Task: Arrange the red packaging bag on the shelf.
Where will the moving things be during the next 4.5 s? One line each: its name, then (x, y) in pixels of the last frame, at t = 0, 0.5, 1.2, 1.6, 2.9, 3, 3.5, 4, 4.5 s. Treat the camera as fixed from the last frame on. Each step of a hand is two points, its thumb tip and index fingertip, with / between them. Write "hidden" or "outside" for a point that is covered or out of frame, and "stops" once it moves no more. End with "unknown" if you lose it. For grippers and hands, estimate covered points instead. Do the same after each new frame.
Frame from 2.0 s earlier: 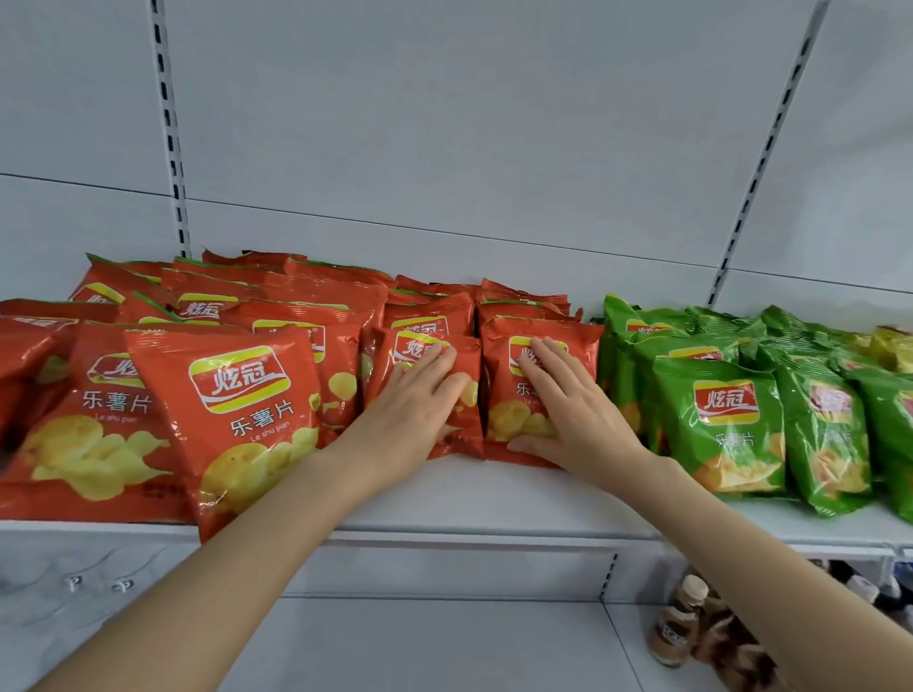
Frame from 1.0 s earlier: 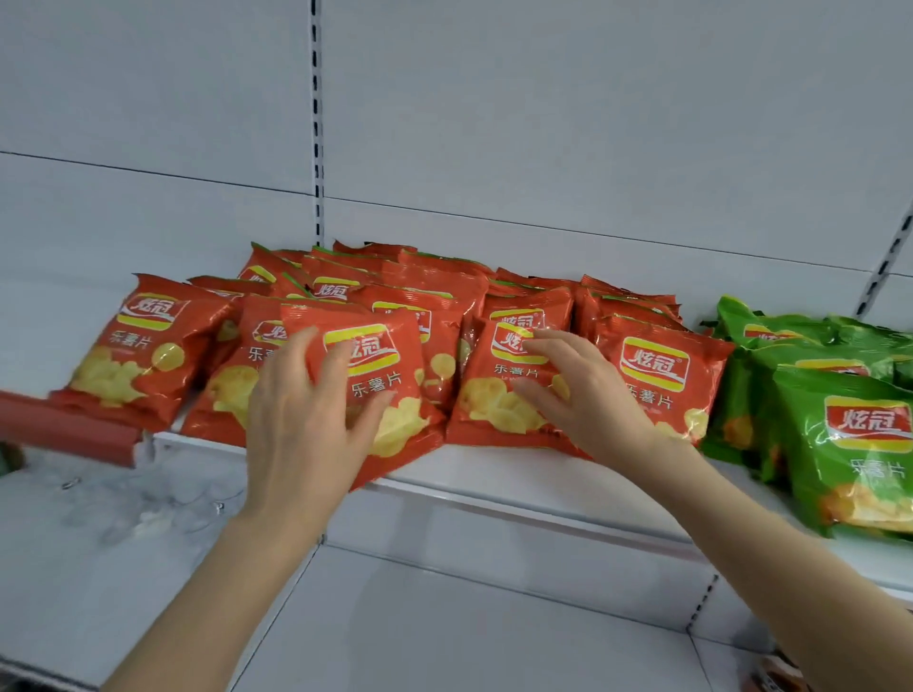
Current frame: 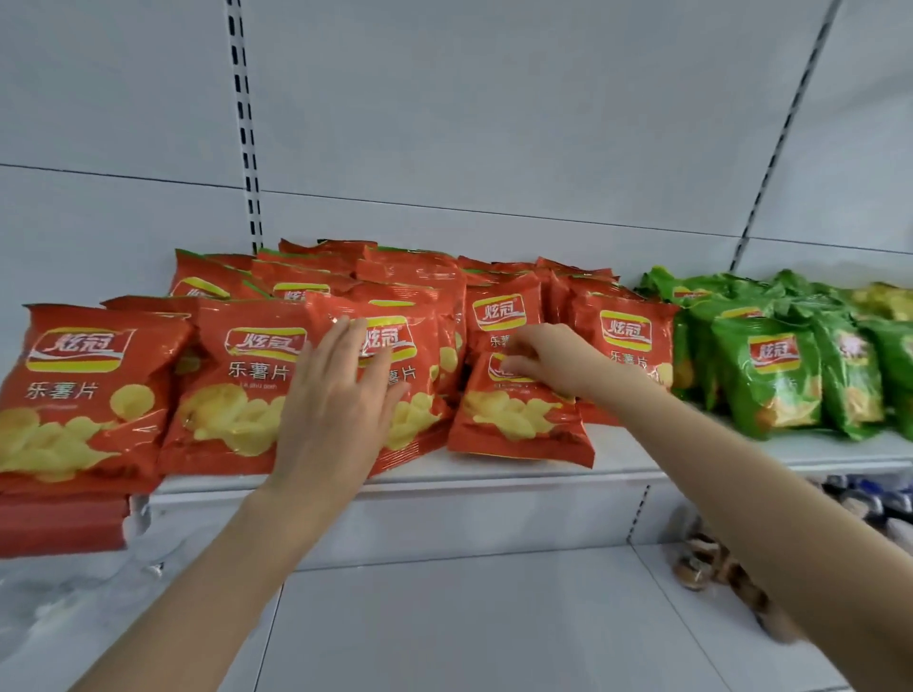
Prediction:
red potato chip bag: (521, 399) (538, 334) (543, 331) (528, 347) (521, 351) (520, 354) (525, 355) (532, 362) (532, 362)
left hand: (391, 400)/(374, 364) (530, 367)/(499, 317) (531, 373)/(484, 308) (527, 405)/(558, 368) (525, 395)/(578, 371) (522, 398)/(579, 375) (532, 388)/(587, 360) (528, 415)/(539, 388) (378, 442)/(328, 389)
right hand: (500, 358)/(507, 350) (544, 252)/(542, 256) (539, 254)/(552, 237) (504, 284)/(504, 275) (593, 346)/(626, 294) (590, 347)/(619, 296) (609, 335)/(630, 293) (585, 319)/(584, 298) (428, 335)/(441, 310)

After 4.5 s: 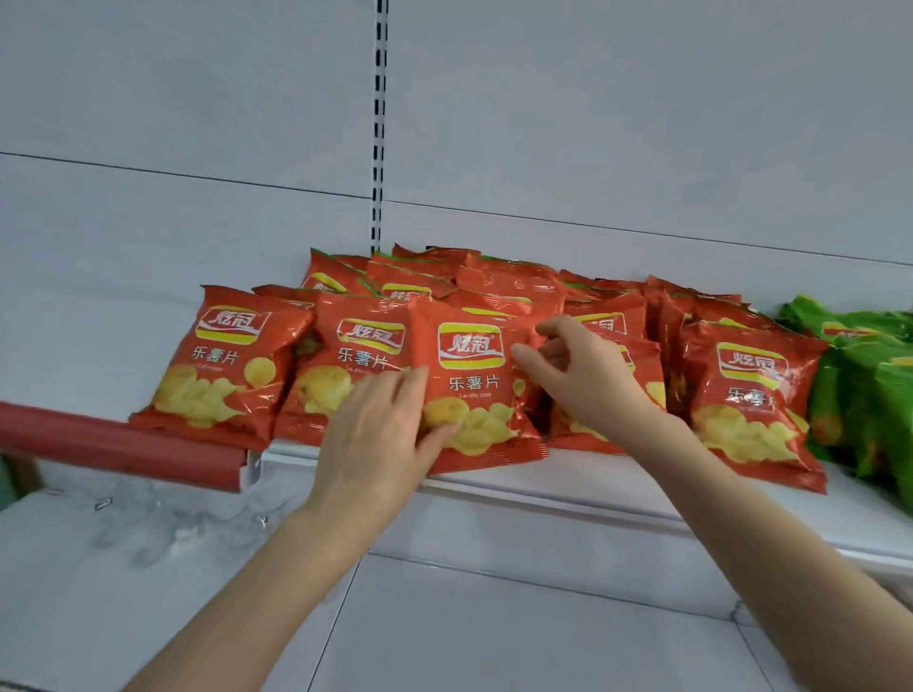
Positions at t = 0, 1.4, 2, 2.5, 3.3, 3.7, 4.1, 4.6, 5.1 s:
red potato chip bag: (475, 382) (479, 359) (463, 368) stops
red potato chip bag: (349, 368) (349, 360) (343, 370) (329, 375) (369, 347) (384, 350) (394, 321) (400, 330) (401, 331)
red chip bag with green edge: hidden (343, 280) (378, 296) (382, 300) (415, 280) (407, 277) hidden hidden hidden
left hand: (452, 440)/(413, 382) (405, 392)/(403, 353) (366, 393)/(375, 365) (351, 407)/(363, 390) (398, 403)/(414, 334) (397, 408)/(416, 336) (359, 362)/(351, 296) (369, 377)/(358, 301) (365, 377)/(345, 302)
right hand: (514, 343)/(531, 320) (451, 366)/(462, 314) (411, 303)/(412, 304) (417, 321)/(412, 312) (417, 270)/(423, 267) (408, 288)/(425, 286) (435, 250)/(438, 251) (430, 253)/(440, 257) (381, 247)/(393, 252)

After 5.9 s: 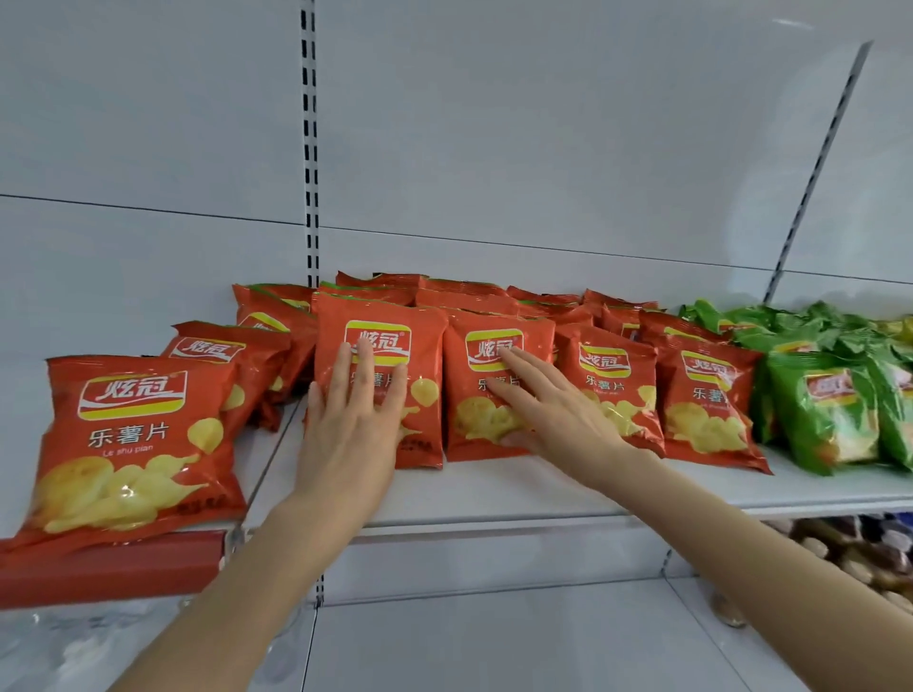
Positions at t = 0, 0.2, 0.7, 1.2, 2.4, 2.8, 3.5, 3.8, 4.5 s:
red potato chip bag: (611, 388) (611, 388) (617, 388) (626, 394) (652, 350) (690, 366) (652, 364) (620, 380) (624, 374)
red potato chip bag: (377, 380) (373, 377) (365, 388) (365, 389) (362, 406) stops
left hand: (399, 416)/(398, 345) (384, 421)/(420, 354) (413, 461)/(399, 390) (426, 449)/(414, 385) (643, 393)/(590, 338) (655, 400)/(649, 363) (605, 415)/(584, 370) (581, 455)/(606, 404) (638, 425)/(645, 375)
right hand: (512, 463)/(496, 395) (508, 454)/(493, 392) (565, 411)/(579, 368) (611, 414)/(631, 373) (688, 299)/(681, 291) (662, 269)/(666, 290) (637, 293)/(633, 291) (603, 315)/(602, 303) (752, 384)/(756, 383)

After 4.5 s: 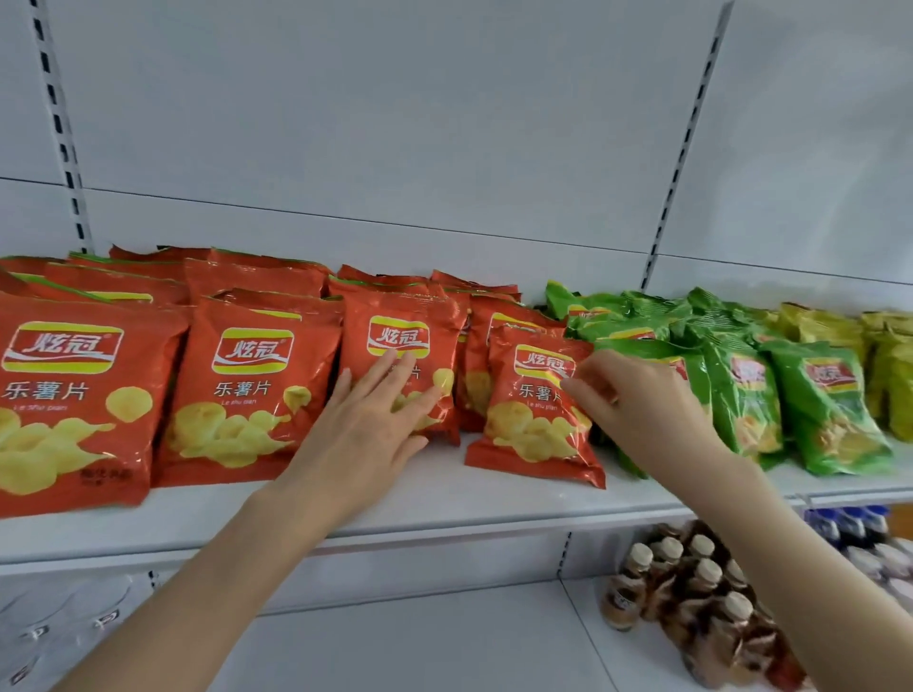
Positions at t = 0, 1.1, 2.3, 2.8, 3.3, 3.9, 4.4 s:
red potato chip bag: (399, 364) (386, 377) stops
red potato chip bag: (539, 404) (503, 383) (502, 380) (505, 382) (515, 387) stops
left hand: (433, 424)/(449, 365) (493, 437)/(500, 364) (453, 433)/(471, 381) (426, 417)/(449, 369) (443, 474)/(451, 445) (202, 561)/(195, 552) outside
right hand: (556, 376)/(572, 374) (500, 374)/(555, 324) (506, 433)/(542, 337) (509, 431)/(535, 339) (518, 385)/(523, 347) (217, 363)/(237, 346) outside

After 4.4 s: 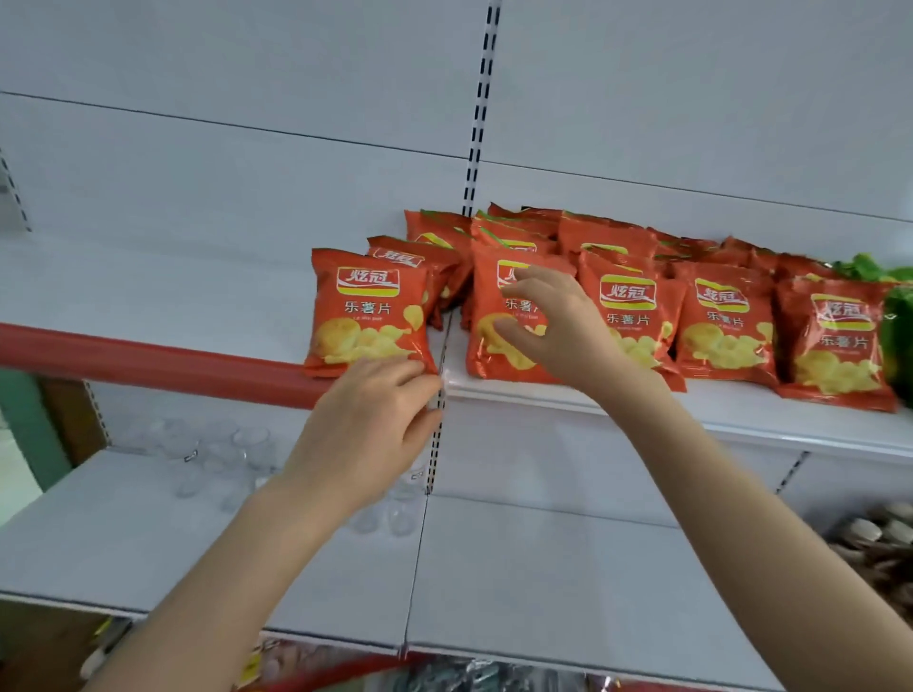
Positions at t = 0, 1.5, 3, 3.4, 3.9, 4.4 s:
red potato chip bag: (369, 311) (397, 295) (423, 297) (432, 307) (427, 301) (425, 302)
red potato chip bag: (418, 274) (419, 240) (431, 225) stops
left hand: (436, 405)/(426, 397) (409, 331)/(390, 244) (439, 307)/(386, 229) (453, 322)/(396, 240) (444, 313)/(390, 231) (449, 311)/(396, 239)
right hand: (496, 319)/(502, 290) (441, 309)/(460, 249) (442, 271)/(467, 225) (464, 195)/(465, 188) (430, 207)/(435, 210) (490, 263)/(498, 228)

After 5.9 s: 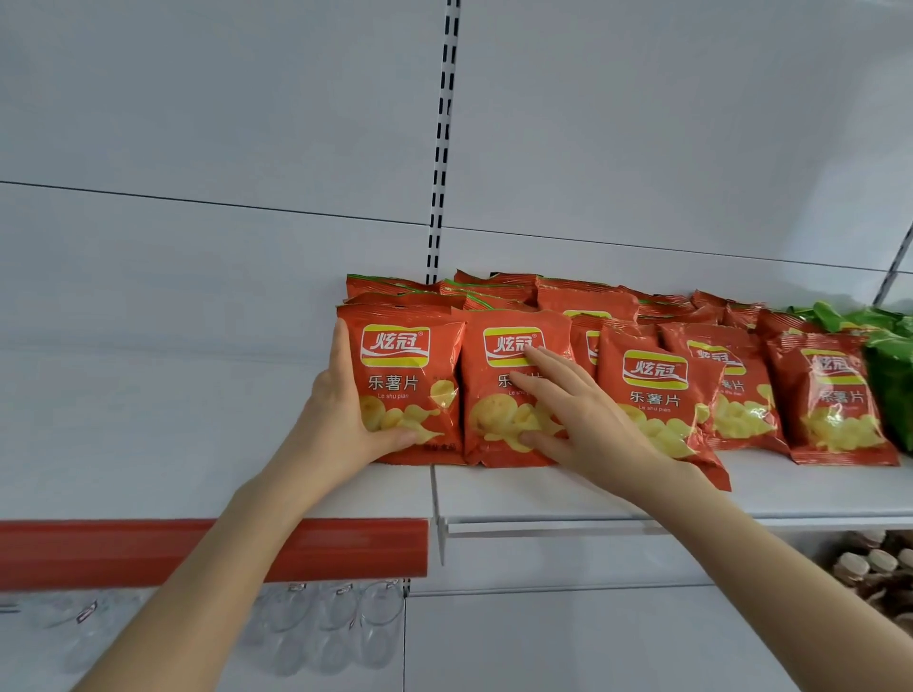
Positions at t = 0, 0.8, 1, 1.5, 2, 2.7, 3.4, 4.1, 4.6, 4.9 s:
red potato chip bag: (659, 402) (659, 402) (659, 402) (659, 402) (657, 405) (645, 392) (632, 393) (647, 390) stops
left hand: (425, 432)/(345, 310) (412, 447)/(340, 326) (413, 445)/(346, 327) (454, 465)/(424, 363) (652, 488)/(638, 423) (708, 491)/(671, 427) (748, 508)/(707, 452) (748, 506)/(712, 446) (751, 505)/(708, 495) (730, 512)/(691, 498)
right hand: (523, 439)/(512, 373) (527, 451)/(524, 388) (528, 442)/(525, 380) (589, 420)/(598, 368) (669, 435)/(713, 379) (663, 404)/(676, 357) (666, 344)/(668, 329) (705, 346)/(695, 337) (723, 357)/(705, 349) (700, 364)/(685, 358)

